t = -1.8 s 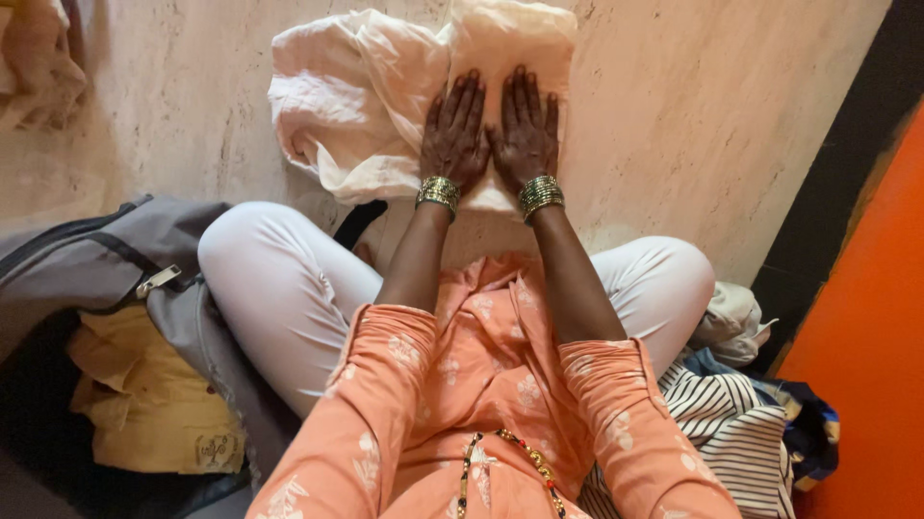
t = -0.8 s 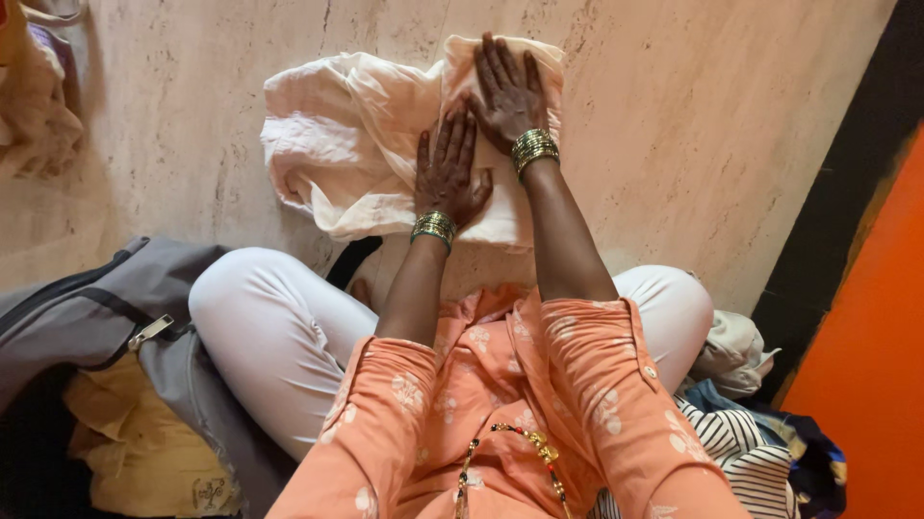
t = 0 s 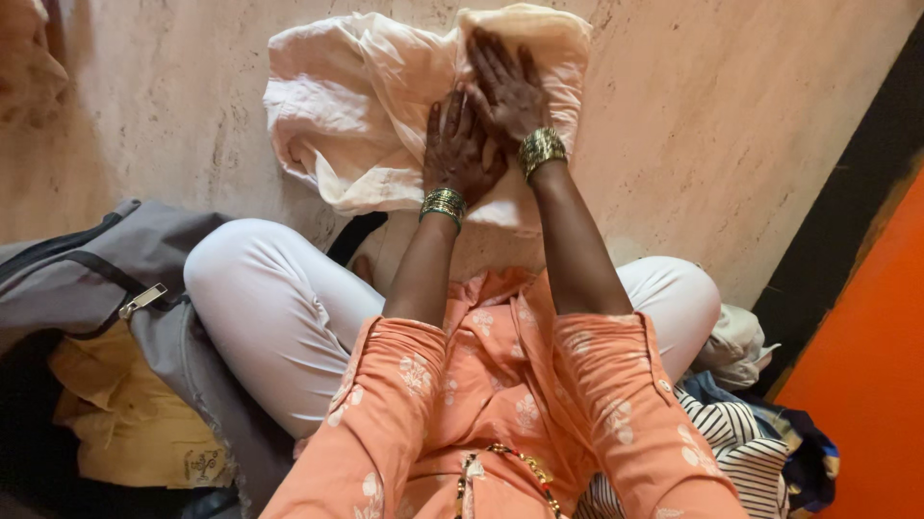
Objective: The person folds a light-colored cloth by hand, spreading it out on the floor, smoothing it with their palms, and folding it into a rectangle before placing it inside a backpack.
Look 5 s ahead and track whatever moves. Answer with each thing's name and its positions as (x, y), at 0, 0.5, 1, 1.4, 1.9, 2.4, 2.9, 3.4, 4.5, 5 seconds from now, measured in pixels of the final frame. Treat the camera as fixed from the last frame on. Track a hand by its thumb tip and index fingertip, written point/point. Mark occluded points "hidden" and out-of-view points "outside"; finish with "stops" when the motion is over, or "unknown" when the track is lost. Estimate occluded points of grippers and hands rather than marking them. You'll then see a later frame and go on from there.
cream collared shirt: (430, 115) (429, 120) (422, 116) (426, 114) (410, 105) (418, 108) (425, 120) (423, 123) (440, 148) (424, 138)
left hand: (505, 152)/(479, 88) (500, 151)/(485, 91) (487, 136)/(480, 89) (488, 135)/(482, 86) (481, 130)/(473, 81) (476, 138)/(468, 86) (503, 154)/(495, 105) (490, 165)/(470, 109) (350, 123)/(363, 116) (383, 130)/(374, 105)
right hand: (465, 87)/(470, 37) (577, 40)/(611, 4) (499, 132)/(538, 93) (559, 134)/(602, 109) (479, 135)/(497, 96) (500, 143)/(537, 103) (534, 142)/(572, 111) (548, 146)/(585, 123) (390, 166)/(416, 109) (416, 151)/(405, 120)

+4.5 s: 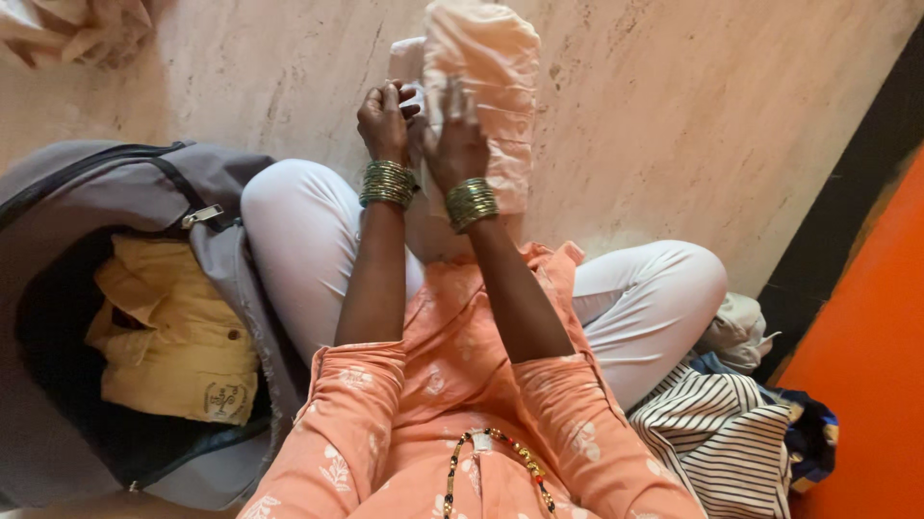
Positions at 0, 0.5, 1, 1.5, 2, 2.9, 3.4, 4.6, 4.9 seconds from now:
cream collared shirt: (474, 112) (460, 104) (447, 93) (447, 98) (450, 93) (447, 93) (458, 99) (510, 129) (512, 125)
left hand: (394, 85)/(405, 82) (423, 94)/(418, 70) (445, 111)/(425, 71) (448, 110)/(428, 69) (448, 114)/(426, 69) (448, 116)/(424, 73) (448, 117)/(430, 75) (437, 99)/(414, 92) (534, 113)/(523, 75)
right hand: (429, 123)/(458, 70) (451, 115)/(443, 87) (440, 88)/(445, 41) (475, 54)/(510, 12) (425, 61)/(438, 13) (458, 117)/(479, 78) (496, 114)/(529, 108) (505, 199)/(490, 178) (563, 155)/(545, 145)

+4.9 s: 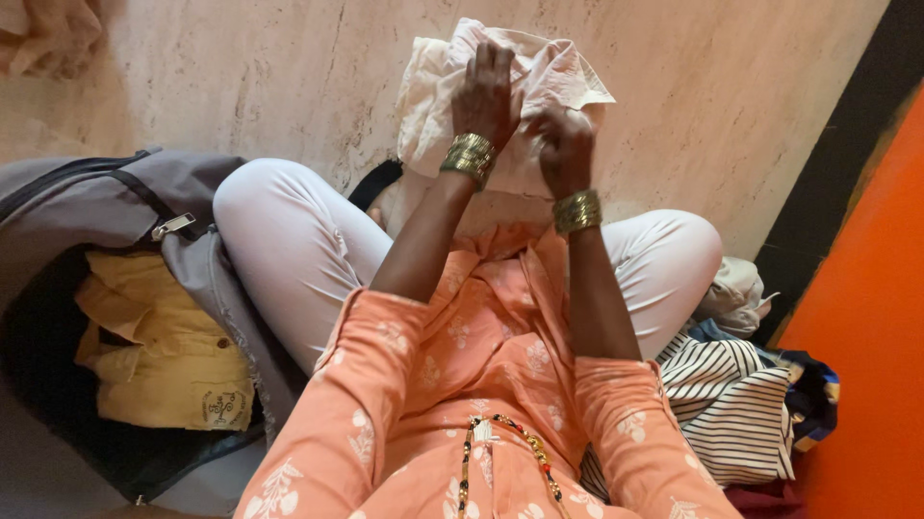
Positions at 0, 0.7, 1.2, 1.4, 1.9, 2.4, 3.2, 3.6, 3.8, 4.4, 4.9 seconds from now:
cream collared shirt: (498, 107) (505, 111) (505, 126) (510, 120) (494, 126) (496, 132) (503, 133) (497, 128) stops
left hand: (519, 92)/(506, 53) (399, 40)/(409, 51) (389, 49)/(388, 45) (404, 57)/(406, 36) (464, 96)/(473, 53) (473, 82)/(482, 91) (496, 74)/(487, 64) (495, 65)/(478, 43) (485, 60)/(452, 45) (498, 118)/(495, 78) (498, 128)/(499, 86)
right hand: (552, 134)/(532, 125) (586, 52)/(587, 57) (626, 76)/(626, 85) (622, 73)/(627, 64) (540, 101)/(550, 50) (549, 73)/(524, 63) (536, 55)/(547, 57) (525, 61)/(528, 44) (507, 65)/(548, 28) (500, 111)/(520, 76) (521, 120)/(541, 85)

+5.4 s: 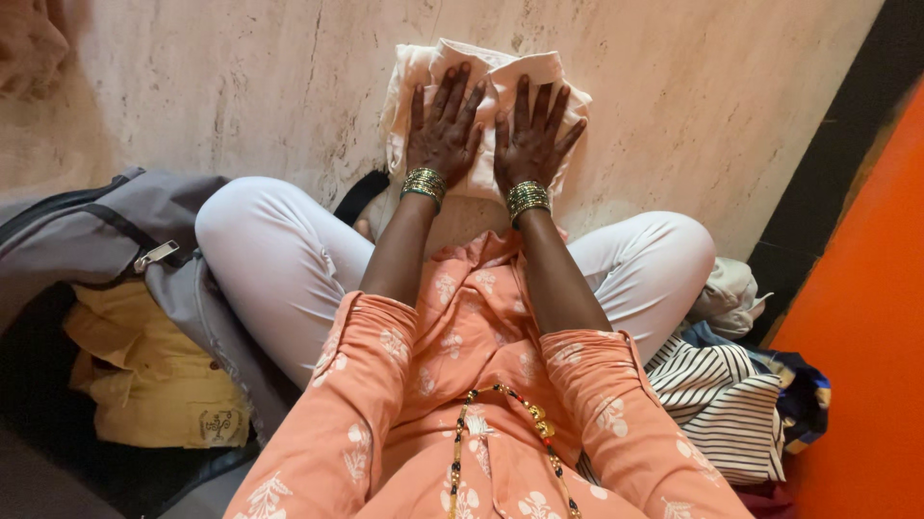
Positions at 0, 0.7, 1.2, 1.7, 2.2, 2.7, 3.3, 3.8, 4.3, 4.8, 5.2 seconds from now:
cream collared shirt: (484, 121) (485, 122) (380, 170) (9, 456) (100, 377) (41, 399) (67, 391) (56, 394) (67, 401) (57, 376) (57, 376)
left hand: (479, 127)/(479, 80) (446, 107)/(406, 95) (321, 235)/(268, 208) outside (112, 421)/(113, 425) (79, 434)/(29, 481) (105, 407)/(27, 421) (88, 414)/(5, 427) (75, 421)/(6, 431) (67, 411)/outside (106, 359)/outside
right hand: (502, 117)/(526, 80) (523, 130)/(537, 124) (420, 164)/(460, 123) (4, 409)/outside (50, 354)/outside outside (22, 430)/outside (30, 433)/outside (48, 422)/outside (94, 511)/(27, 487) (408, 463)/(395, 438)

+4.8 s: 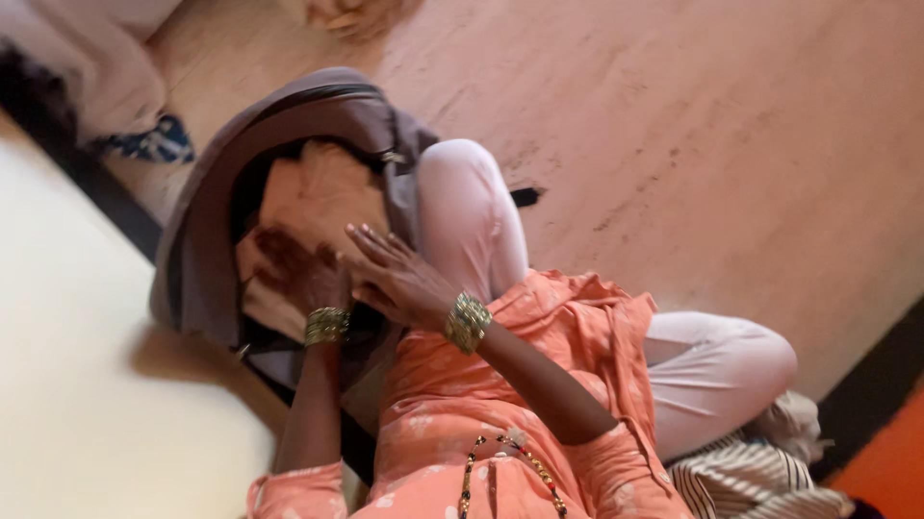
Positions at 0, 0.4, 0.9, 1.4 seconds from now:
left hand: (324, 241)/(274, 223) (449, 194)/(399, 157) (822, 427)/(855, 414) outside
right hand: (361, 293)/(345, 249) (624, 367)/(627, 339) outside outside

